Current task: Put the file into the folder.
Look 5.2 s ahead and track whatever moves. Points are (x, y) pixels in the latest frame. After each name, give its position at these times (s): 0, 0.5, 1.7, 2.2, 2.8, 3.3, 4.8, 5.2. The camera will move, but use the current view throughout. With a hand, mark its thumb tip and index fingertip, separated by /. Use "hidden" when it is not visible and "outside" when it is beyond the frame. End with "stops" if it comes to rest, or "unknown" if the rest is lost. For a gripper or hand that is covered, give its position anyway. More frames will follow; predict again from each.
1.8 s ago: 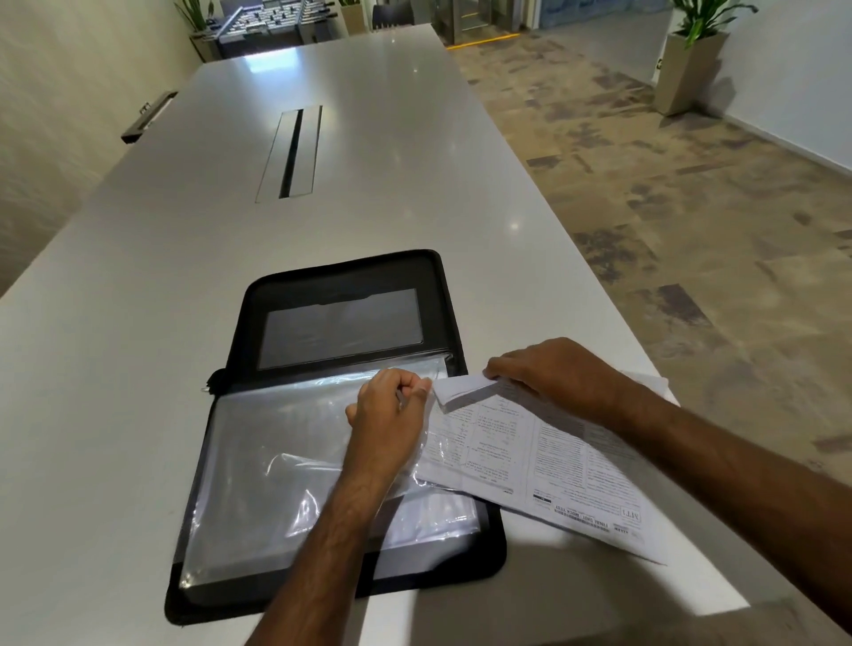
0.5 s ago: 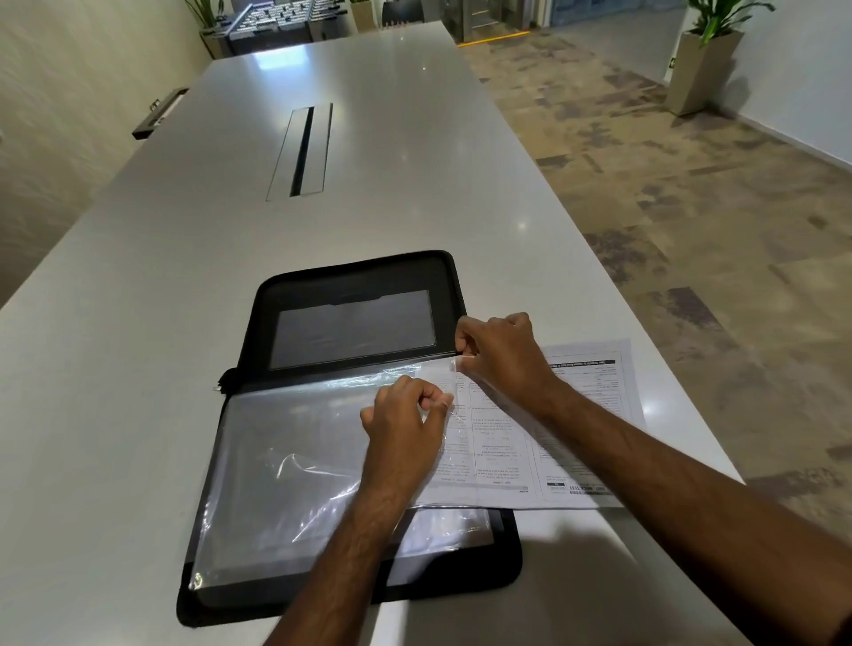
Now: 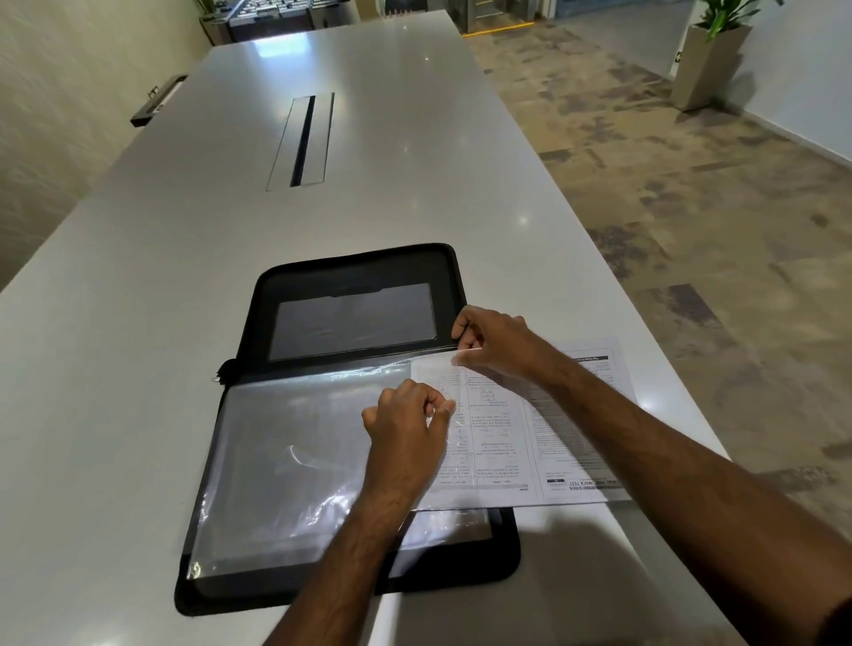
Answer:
printed white paper document: (516, 426) (522, 430) (526, 426) (491, 428) (478, 434) (428, 438) (348, 445) (328, 446)
right hand: (452, 364)/(458, 341) (538, 348)/(563, 346) (592, 368)/(593, 351) (553, 368)/(558, 355) (554, 395)/(554, 381) (509, 404)/(512, 388) (451, 413)/(453, 421) (429, 416)/(432, 415)

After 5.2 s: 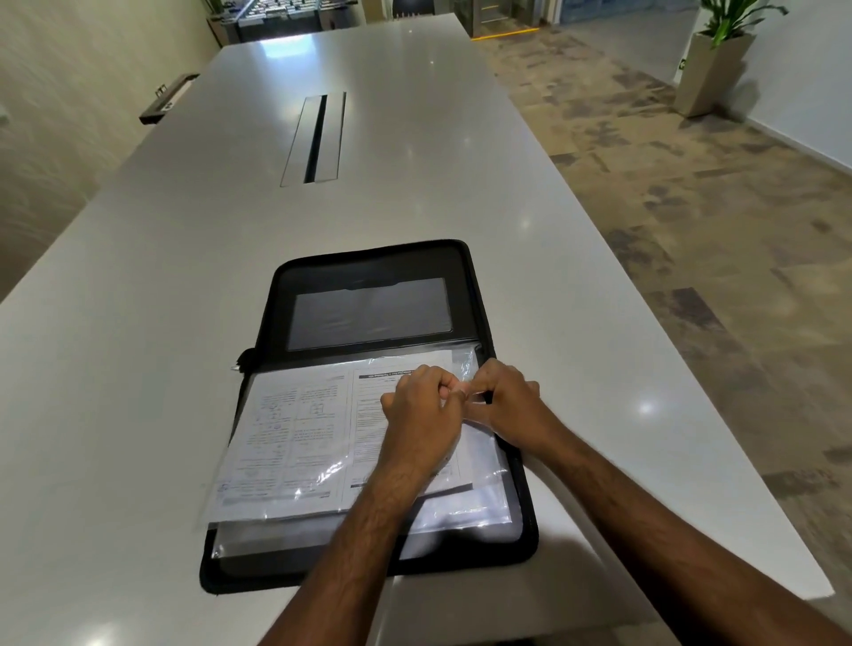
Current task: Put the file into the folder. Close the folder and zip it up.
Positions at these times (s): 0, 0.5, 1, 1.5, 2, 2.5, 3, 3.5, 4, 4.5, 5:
maroon and black zip folder: (367, 408) (367, 408) (367, 408) (371, 406) (380, 405) (383, 385) (378, 352) (385, 381) (384, 403) (383, 415) (376, 415)
left hand: (456, 377)/(458, 393) (440, 389)/(436, 397) (380, 419)/(367, 386) (289, 369)/(275, 350) (267, 327)/(252, 324) (268, 315)/(266, 302) (256, 297)/(238, 277) (245, 337)/(235, 321) (242, 380)/(237, 366) (245, 393)/(244, 382) (291, 362)/(297, 347)
right hand: (448, 404)/(450, 404) (492, 379)/(482, 374) (429, 447)/(442, 380) (470, 348)/(490, 329) (471, 313)/(474, 319) (476, 295)/(478, 288) (491, 238)/(481, 249) (516, 273)/(492, 281) (494, 309)/(494, 319) (479, 365)/(490, 345) (386, 470)/(393, 407)

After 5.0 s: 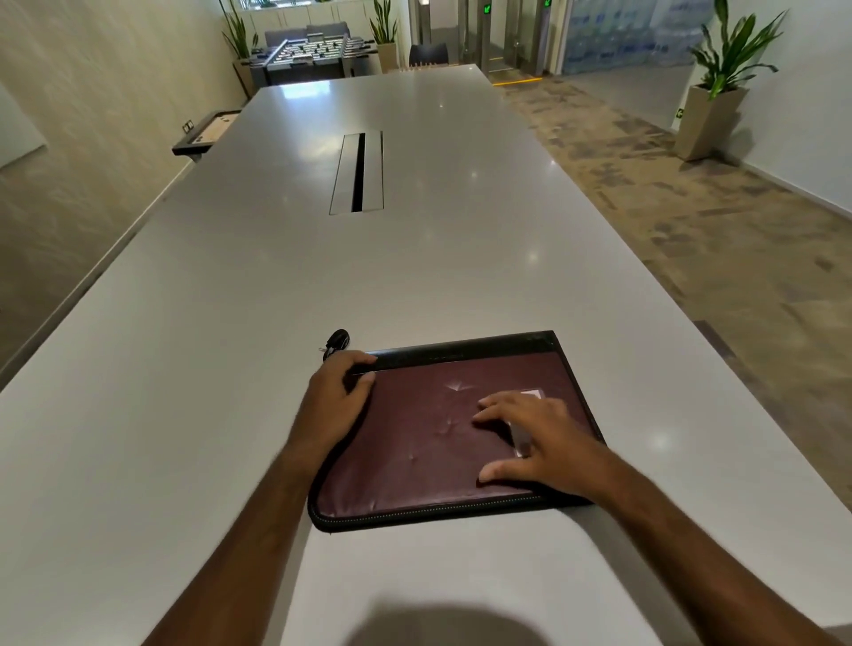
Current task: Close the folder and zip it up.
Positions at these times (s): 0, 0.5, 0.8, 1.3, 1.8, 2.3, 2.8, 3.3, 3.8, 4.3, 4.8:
maroon and black zip folder: (453, 429) (458, 428) (455, 427) (459, 430) (473, 419) (489, 415) (481, 410) stops
left hand: (369, 376)/(376, 362) (412, 356)/(401, 347) (401, 358)/(389, 348) (389, 387)/(371, 382) (413, 413)/(382, 387) (433, 420)/(399, 399) (375, 471)/(377, 475) (356, 552)/(377, 530) (365, 558)/(374, 547) (368, 558)/(365, 553) (366, 562)/(359, 558)
right hand: (483, 479)/(476, 420) (453, 519)/(433, 463) (474, 504)/(451, 459) (530, 463)/(514, 448) (561, 408)/(542, 371) (578, 386)/(551, 356) (503, 447)/(494, 439) (390, 561)/(398, 545) (359, 566)/(388, 548) (384, 557)/(400, 570) (428, 556)/(442, 565)

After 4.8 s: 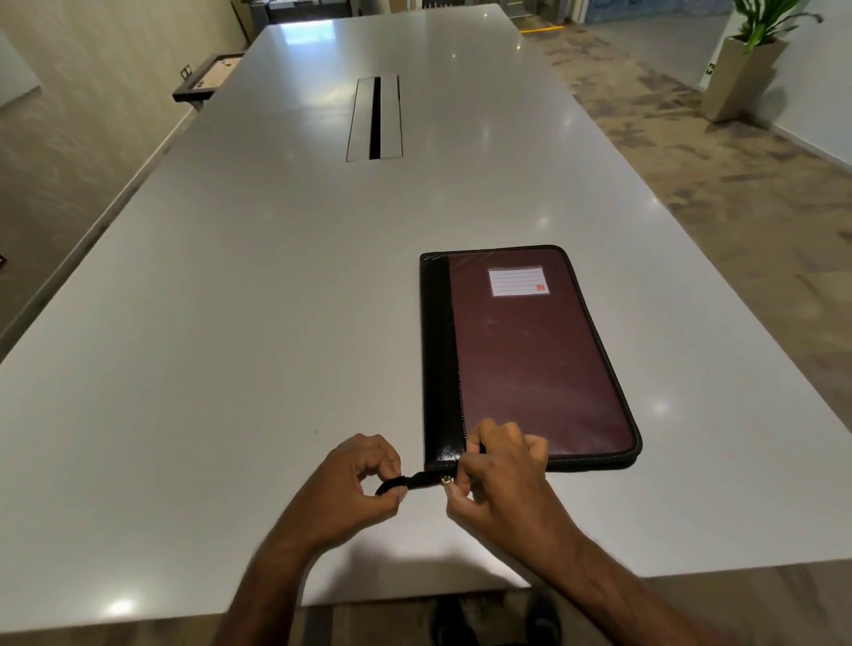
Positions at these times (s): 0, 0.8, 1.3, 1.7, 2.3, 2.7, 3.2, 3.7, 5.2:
left hand: (398, 492)/(392, 488) (398, 495)/(388, 487) (397, 495)/(389, 486) (400, 494)/(390, 482) (569, 477)/(554, 456) (624, 460)/(612, 444) (609, 445)/(600, 455) (606, 443)/(602, 453) (597, 446)/(596, 452)
right hand: (459, 487)/(473, 495) (537, 485)/(550, 495) (589, 490)/(603, 498) (639, 466)/(657, 476) (647, 453)/(656, 458) (646, 448)/(657, 454) (654, 419)/(672, 430) (633, 374)/(650, 385) (585, 272)/(599, 275)

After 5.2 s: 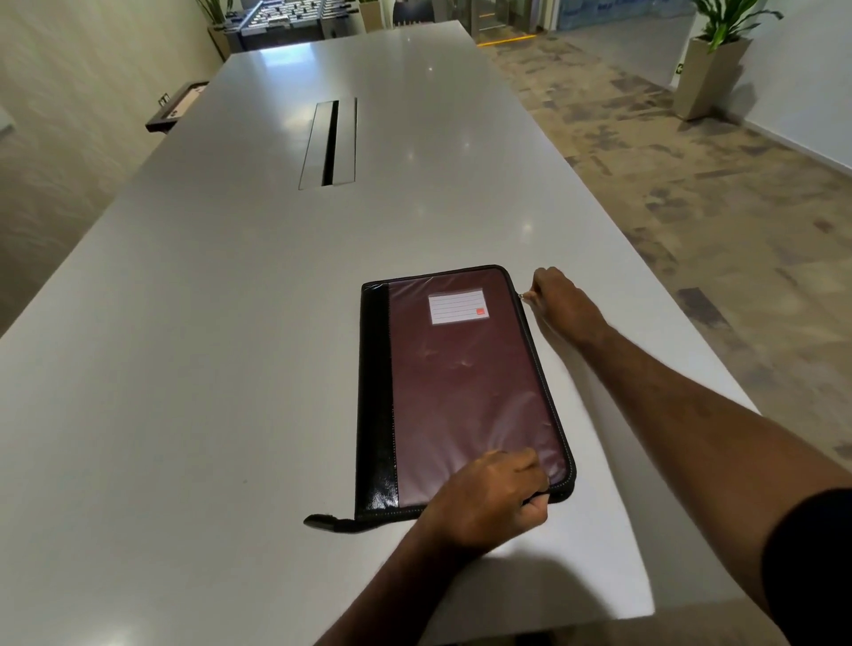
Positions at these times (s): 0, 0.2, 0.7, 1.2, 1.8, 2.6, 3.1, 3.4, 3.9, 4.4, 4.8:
left hand: (528, 484)/(526, 492) (531, 482)/(528, 491) (548, 446)/(534, 443) (487, 265)/(481, 260) (510, 257)/(494, 270) (481, 256)/(465, 255) (437, 260)/(421, 264) (414, 266)/(399, 268) (374, 273)/(362, 273) (358, 271)/(351, 301) (369, 337)/(358, 372)
right hand: (527, 294)/(540, 297) (519, 281)/(531, 284) (514, 272)/(518, 275) (511, 261)/(513, 268) (515, 255)/(510, 261) (498, 274)/(516, 280) (499, 275)/(515, 283) (499, 275)/(517, 282) (499, 277)/(517, 283) (501, 275)/(522, 288) (513, 318)/(534, 334)

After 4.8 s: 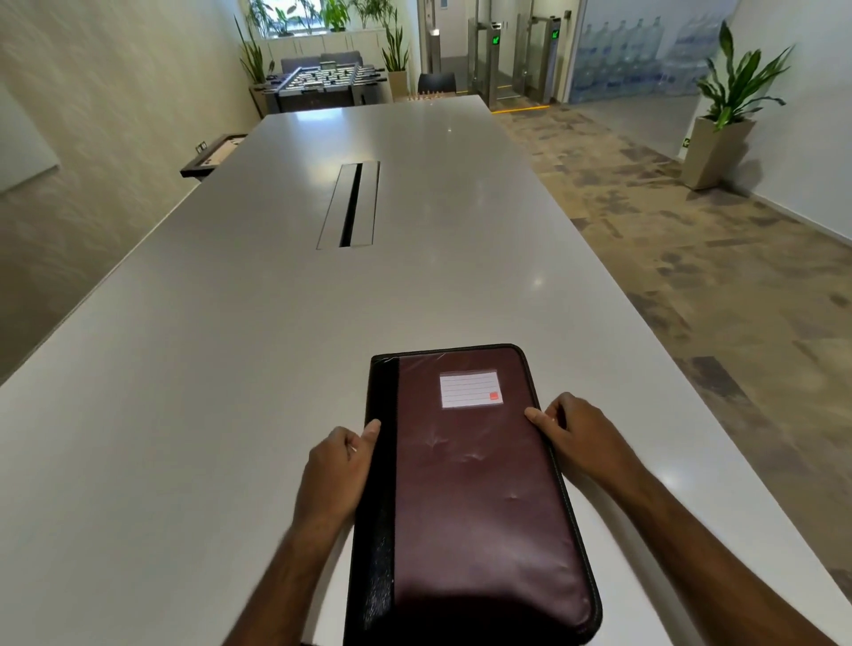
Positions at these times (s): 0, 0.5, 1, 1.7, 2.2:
maroon and black zip folder: (463, 482) (465, 487) (436, 484) (253, 483) (180, 506)
left hand: (375, 422)/(361, 458) (381, 447)/(359, 478) (349, 438)/(331, 468) (166, 448)/(150, 480) (93, 474)/(80, 505)
right hand: (529, 409)/(551, 427) (542, 459)/(568, 495) (511, 458)/(534, 488) (338, 475)/(355, 482) (260, 532)/(275, 509)

